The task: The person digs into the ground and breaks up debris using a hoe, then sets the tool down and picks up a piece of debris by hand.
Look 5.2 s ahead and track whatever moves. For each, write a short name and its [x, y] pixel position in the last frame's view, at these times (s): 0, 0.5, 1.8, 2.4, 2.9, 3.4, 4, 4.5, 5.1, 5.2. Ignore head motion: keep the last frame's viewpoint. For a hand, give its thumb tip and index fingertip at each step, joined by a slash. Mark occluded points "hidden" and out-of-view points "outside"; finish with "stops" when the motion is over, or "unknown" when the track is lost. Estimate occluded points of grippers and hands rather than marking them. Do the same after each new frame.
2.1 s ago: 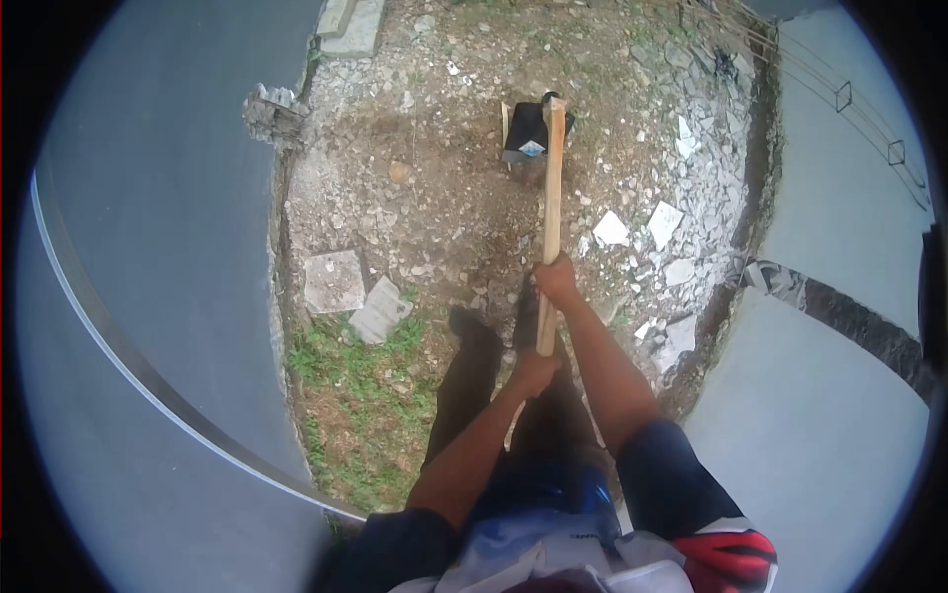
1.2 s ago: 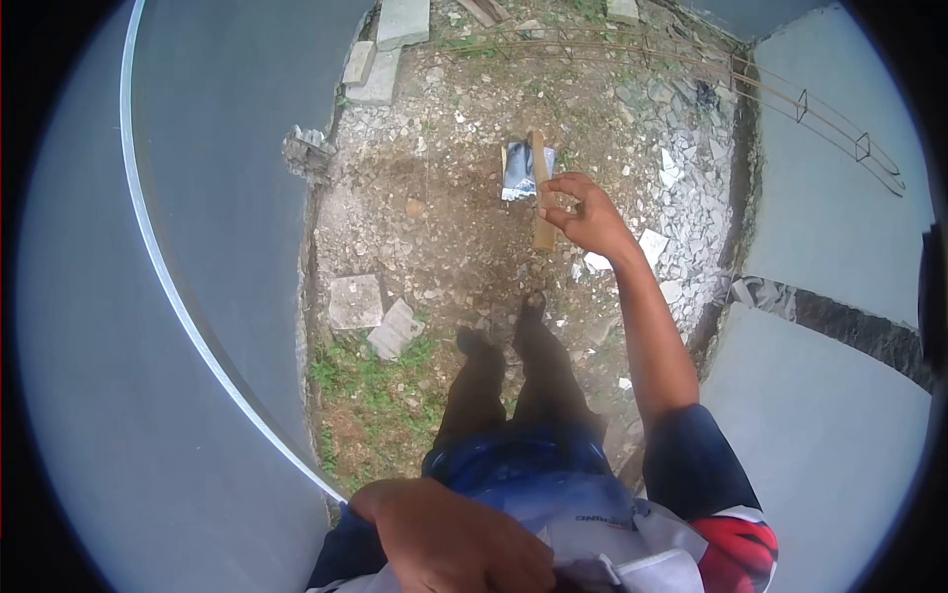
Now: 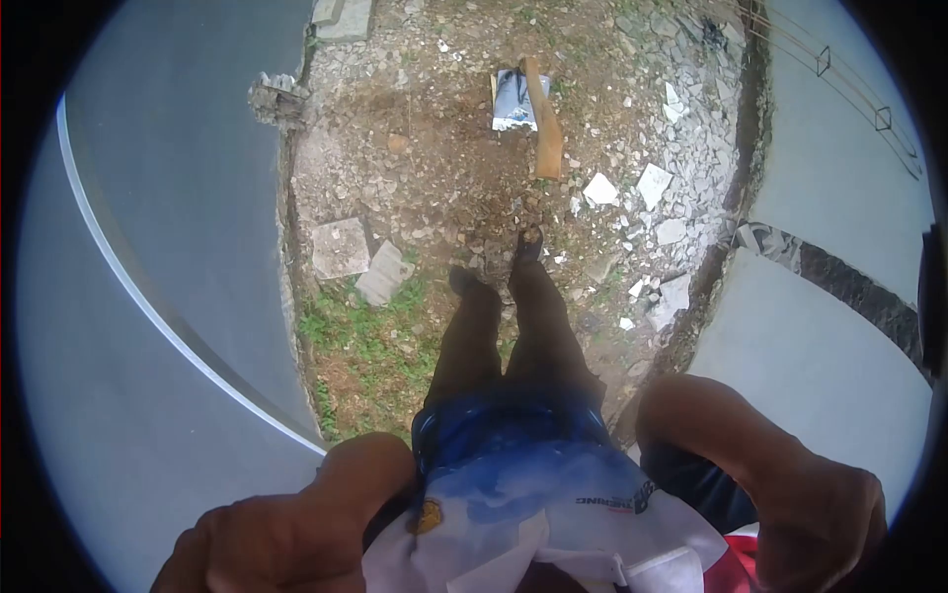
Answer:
wooden-handled hoe: [542, 111] [544, 91] [534, 177] [536, 136] [545, 153] [649, 100] [521, 131] [588, 144] [569, 210] [579, 186]

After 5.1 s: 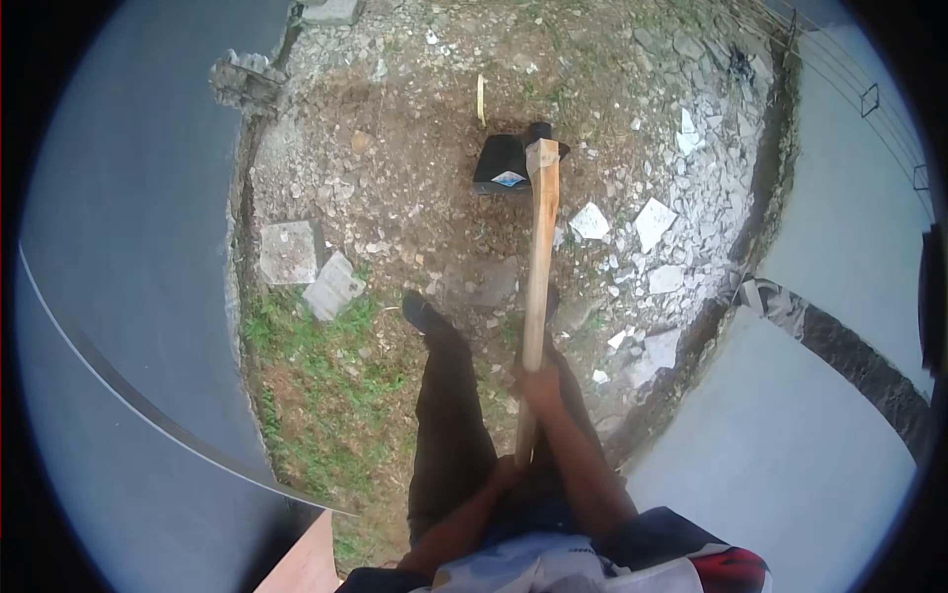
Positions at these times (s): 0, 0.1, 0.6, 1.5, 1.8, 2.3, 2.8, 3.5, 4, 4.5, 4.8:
wooden-handled hoe: [542, 245] [558, 215] [570, 203] [561, 228] [586, 237] [550, 245] [730, 246] [700, 337] [686, 380] [737, 330] [736, 341]
left hand: [529, 458]/[522, 449] [538, 447]/[533, 441] [548, 374]/[536, 375] [526, 418]/[516, 417] [532, 451]/[524, 446] [539, 433]/[527, 438] [615, 408]/[602, 402] [609, 440]/[598, 432] [582, 497]/[573, 489] [676, 425]/[667, 426] [676, 438]/[666, 439]
right hand: [516, 356]/[522, 345] [524, 353]/[532, 344] [548, 255]/[553, 251] [526, 306]/[527, 305] [541, 350]/[546, 350] [534, 324]/[537, 323] [676, 308]/[679, 305] [654, 357]/[652, 357] [635, 435]/[639, 431] [713, 351]/[715, 348] [710, 356]/[713, 353]

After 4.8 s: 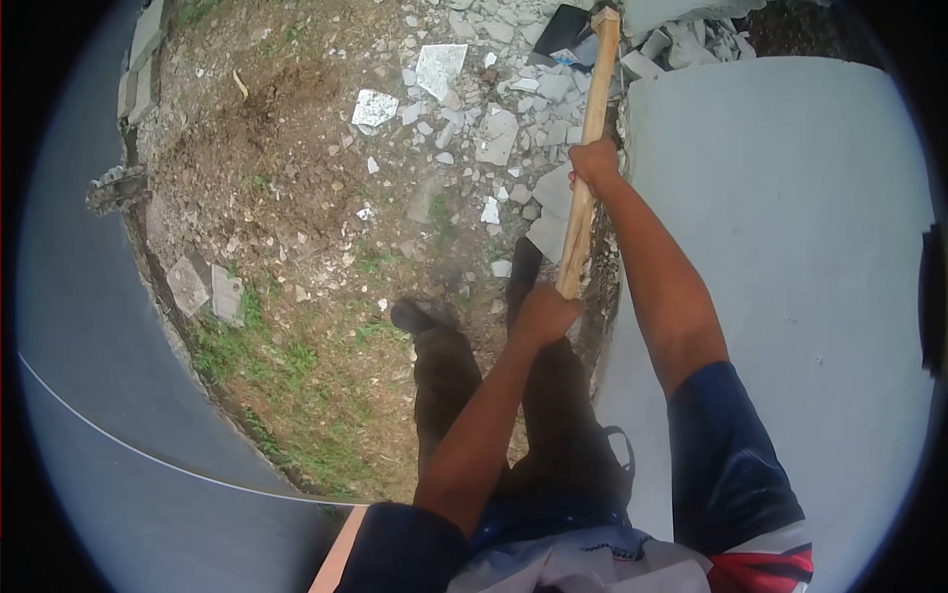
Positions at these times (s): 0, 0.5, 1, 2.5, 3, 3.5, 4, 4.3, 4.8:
wooden-handled hoe: [595, 111] [539, 253] [574, 54] [455, 44] [460, 215] [532, 92] [633, 47] [571, 61] [631, 50]
left hand: [572, 311]/[557, 318] [502, 465]/[494, 459] [547, 264]/[532, 266] [462, 255]/[455, 259] [508, 449]/[502, 448] [536, 287]/[523, 292] [586, 325]/[573, 323] [566, 268]/[550, 271] [593, 335]/[580, 332]
right hand: [573, 157]/[583, 154] [501, 347]/[513, 336] [543, 99]/[566, 93] [438, 99]/[465, 84] [452, 348]/[461, 335] [517, 138]/[529, 139] [581, 172]/[597, 168] [547, 119]/[557, 120] [584, 186]/[599, 178]

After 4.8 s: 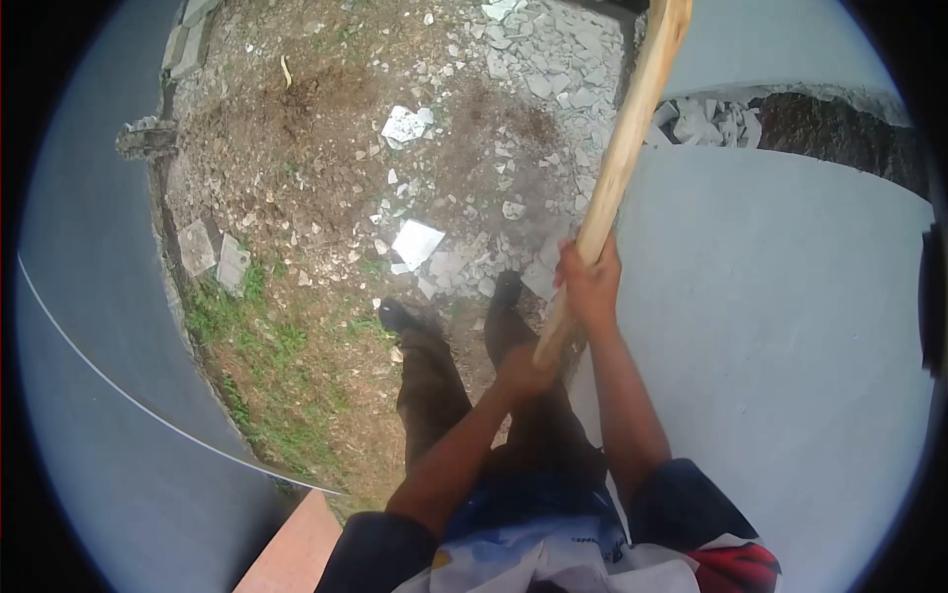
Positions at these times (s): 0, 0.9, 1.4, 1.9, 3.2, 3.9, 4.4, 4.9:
wooden-handled hoe: [628, 133] [619, 87] [562, 242] [656, 98] [608, 144] [548, 260] [612, 86] [605, 180]
left hand: [554, 360]/[544, 357] [578, 263]/[571, 262] [520, 435]/[509, 435] [610, 268]/[601, 270] [586, 295]/[577, 293] [500, 452]/[495, 447] [553, 259]/[542, 260] [528, 410]/[518, 407]
right hand: [562, 243]/[576, 238] [583, 136]/[593, 139] [523, 339]/[530, 332] [617, 153]/[624, 150] [587, 190]/[596, 188] [505, 357]/[514, 352] [566, 134]/[586, 134] [534, 313]/[547, 302]

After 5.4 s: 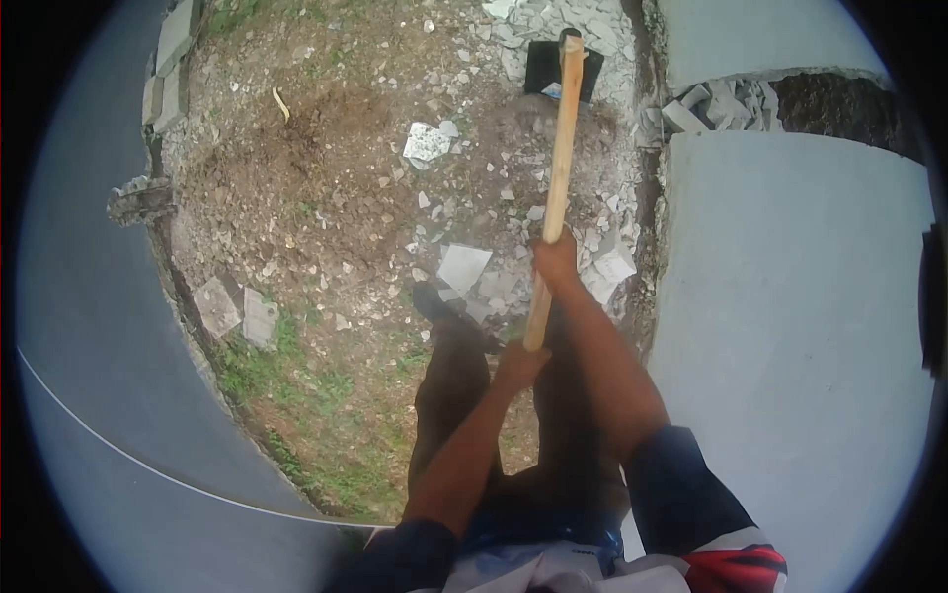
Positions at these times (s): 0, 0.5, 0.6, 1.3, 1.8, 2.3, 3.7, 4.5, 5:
wooden-handled hoe: [563, 156] [689, 71] [600, 69] [630, 77] [631, 145] [465, 196] [511, 302] [524, 309] [490, 319]
left hand: [552, 357]/[541, 362] [554, 296]/[542, 291] [521, 259]/[511, 263] [485, 261]/[481, 260] [488, 378]/[484, 371] [488, 420]/[477, 417] [512, 526]/[520, 515] [314, 493]/[323, 490] [260, 462]/[268, 462]
right hand: [536, 243]/[546, 231] [560, 178]/[580, 179] [521, 151]/[539, 149] [495, 165]/[506, 166] [473, 299]/[479, 304] [440, 330]/[446, 327] [498, 297]/[499, 292] [610, 415]/[616, 381] [542, 435]/[576, 388]

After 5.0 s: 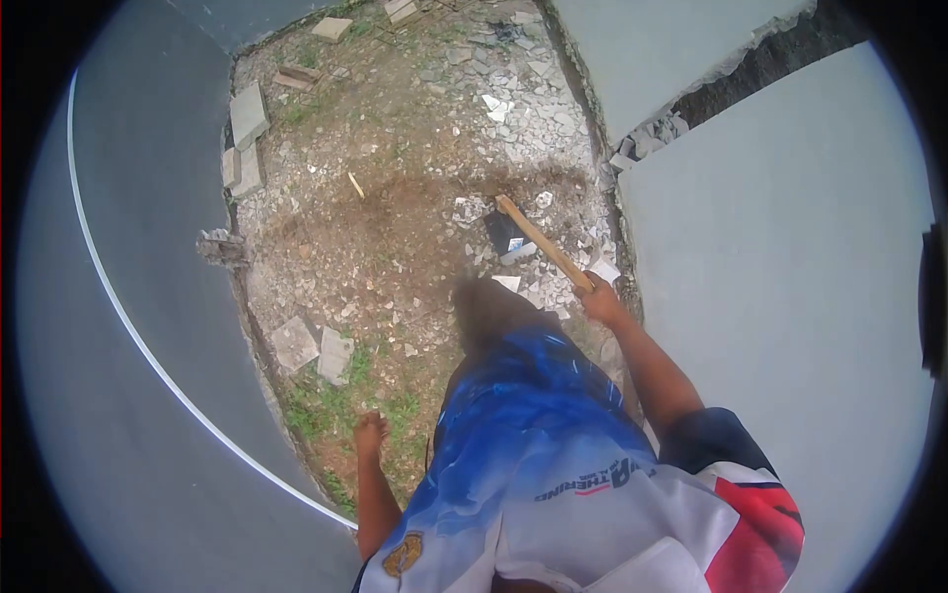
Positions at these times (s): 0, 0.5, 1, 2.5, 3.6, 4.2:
wooden-handled hoe: [541, 242] [508, 212] [499, 191] [448, 179] [459, 231] [497, 117]
left hand: [374, 411]/[378, 415] [358, 366]/[362, 370] [342, 318]/[346, 322] [459, 215]/[458, 230] [478, 348]/[465, 342] [449, 224]/[443, 224]
right hand: [575, 289]/[584, 273] [545, 266]/[554, 250] [508, 235]/[519, 224] [505, 226]/[511, 211] [452, 262]/[457, 266] [431, 157]/[436, 161]

